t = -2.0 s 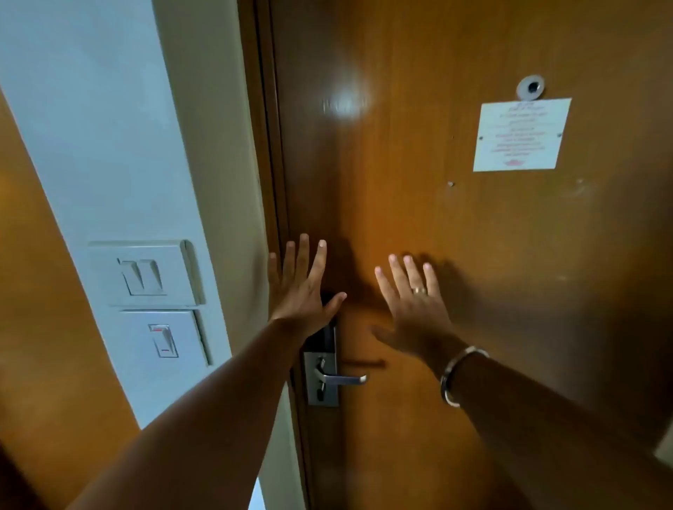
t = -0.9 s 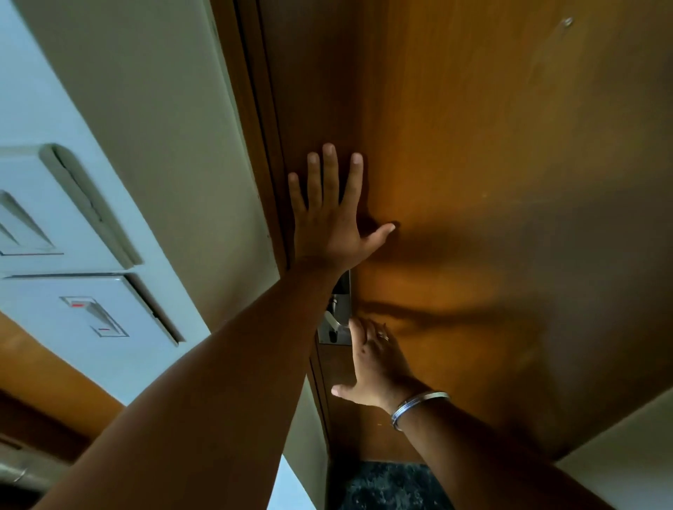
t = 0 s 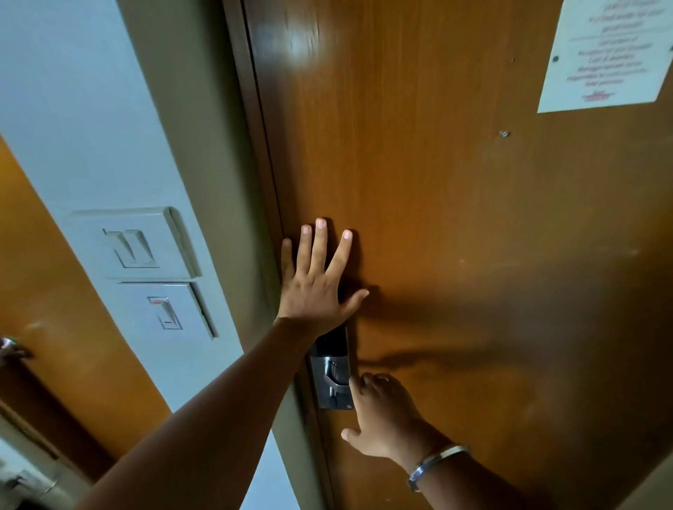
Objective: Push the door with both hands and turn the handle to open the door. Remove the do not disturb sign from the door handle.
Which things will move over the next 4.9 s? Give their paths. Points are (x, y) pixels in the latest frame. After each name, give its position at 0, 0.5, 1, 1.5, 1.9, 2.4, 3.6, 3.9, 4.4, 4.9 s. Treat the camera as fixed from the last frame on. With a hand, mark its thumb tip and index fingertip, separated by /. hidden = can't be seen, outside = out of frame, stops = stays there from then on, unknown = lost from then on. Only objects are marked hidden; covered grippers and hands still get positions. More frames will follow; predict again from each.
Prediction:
brown wooden door: (494, 263) (488, 295) (409, 382) outside outside outside outside outside (400, 409) (353, 377)
silver lever door handle: (352, 383) (337, 481) hidden hidden hidden hidden hidden hidden hidden hidden
white do not disturb sign: hidden hidden hidden outside outside outside outside outside (181, 442) (119, 433)
left hand: (365, 287)/(341, 228) (340, 377)/(330, 310) outside/(273, 418) outside outside outside outside/(471, 489) (395, 438)/(381, 440) (207, 343)/(208, 351) (122, 310)/(123, 331)
right hand: (339, 425)/(348, 374) (354, 494)/(361, 451) outside/(233, 503) unknown

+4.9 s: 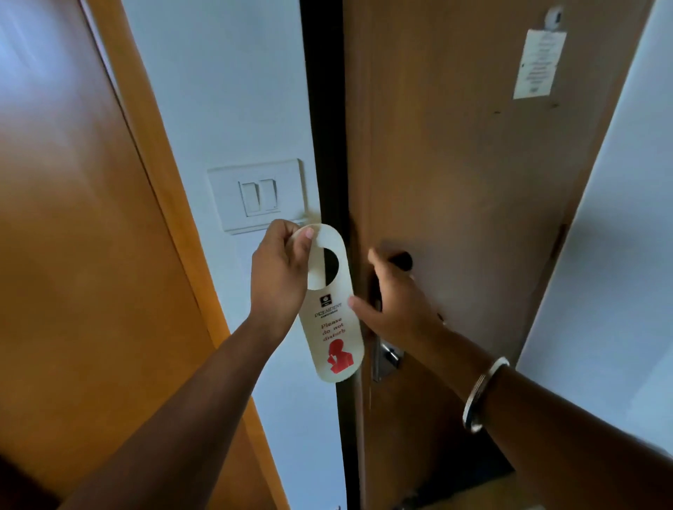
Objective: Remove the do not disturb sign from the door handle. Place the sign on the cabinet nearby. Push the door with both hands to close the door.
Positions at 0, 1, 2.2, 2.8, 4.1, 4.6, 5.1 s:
brown wooden door: (473, 221) (473, 221) (473, 221) (473, 221) (497, 131) (483, 133) (451, 133)
white do not disturb sign: (329, 307) (672, 424) (665, 499) hidden hidden hidden hidden
left hand: (308, 225)/(305, 243) (602, 376)/(601, 378) (581, 449)/(567, 430) (453, 255)/(441, 213) (382, 182)/(368, 125) (377, 180)/(364, 124) (371, 184)/(362, 126)
right hand: (347, 296)/(366, 248) outside (666, 503)/(661, 483) (475, 274)/(474, 232) (392, 171)/(407, 121) (388, 169)/(402, 119) (387, 171)/(400, 121)

